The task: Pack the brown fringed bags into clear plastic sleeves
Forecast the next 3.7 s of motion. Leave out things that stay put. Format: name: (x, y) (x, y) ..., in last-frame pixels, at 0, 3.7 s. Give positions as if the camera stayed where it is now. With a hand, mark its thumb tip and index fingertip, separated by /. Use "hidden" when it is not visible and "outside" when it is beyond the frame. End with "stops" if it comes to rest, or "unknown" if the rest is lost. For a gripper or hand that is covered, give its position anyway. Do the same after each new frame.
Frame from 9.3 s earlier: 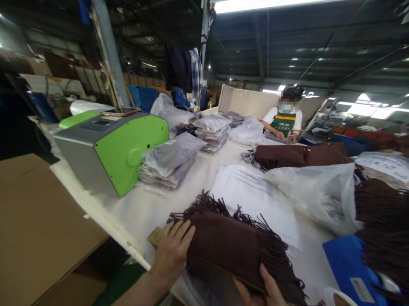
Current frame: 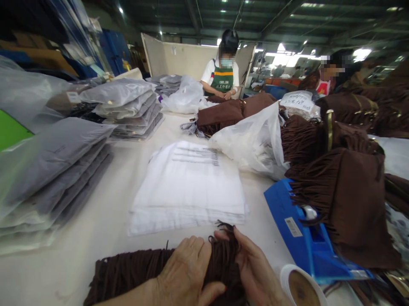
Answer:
left hand: (220, 284)/(213, 259) (225, 237)/(232, 208)
right hand: (234, 227)/(220, 230) (283, 170)/(282, 183)

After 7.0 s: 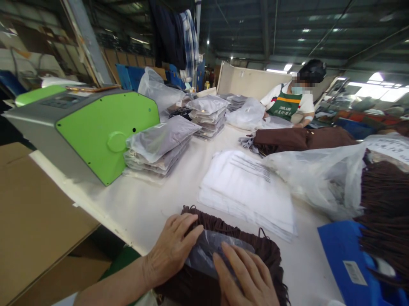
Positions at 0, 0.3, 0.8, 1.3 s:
brown fringed bag: (220, 263) (223, 256) (226, 245) (225, 240)
small clear plastic bag: (216, 253) (211, 251) (219, 227) (229, 237)
left hand: (189, 238)/(201, 227) (183, 244)/(188, 220) (202, 219)/(205, 196) (230, 193)/(231, 185)
right hand: (221, 273)/(216, 255) (214, 266)/(219, 239) (222, 240)/(228, 220) (250, 200)/(250, 195)

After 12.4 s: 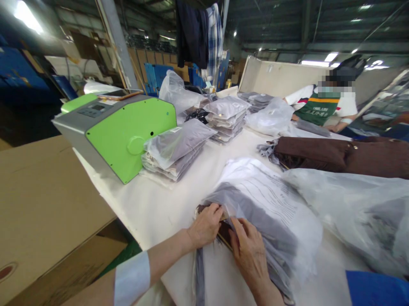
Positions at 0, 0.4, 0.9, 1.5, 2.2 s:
brown fringed bag: (249, 234) (250, 230) (249, 227) (253, 224) (247, 217)
large printed clear plastic sleeve: (265, 219) (265, 219) (261, 217) (264, 215) (263, 211)
left hand: (220, 220)/(226, 212) (204, 242)/(220, 245) (230, 237)/(231, 228) (203, 202)/(205, 193) (212, 206)/(215, 202)
right hand: (233, 231)/(232, 220) (235, 228)/(229, 219) (230, 237)/(225, 237) (238, 241)/(235, 234) (246, 234)/(249, 232)

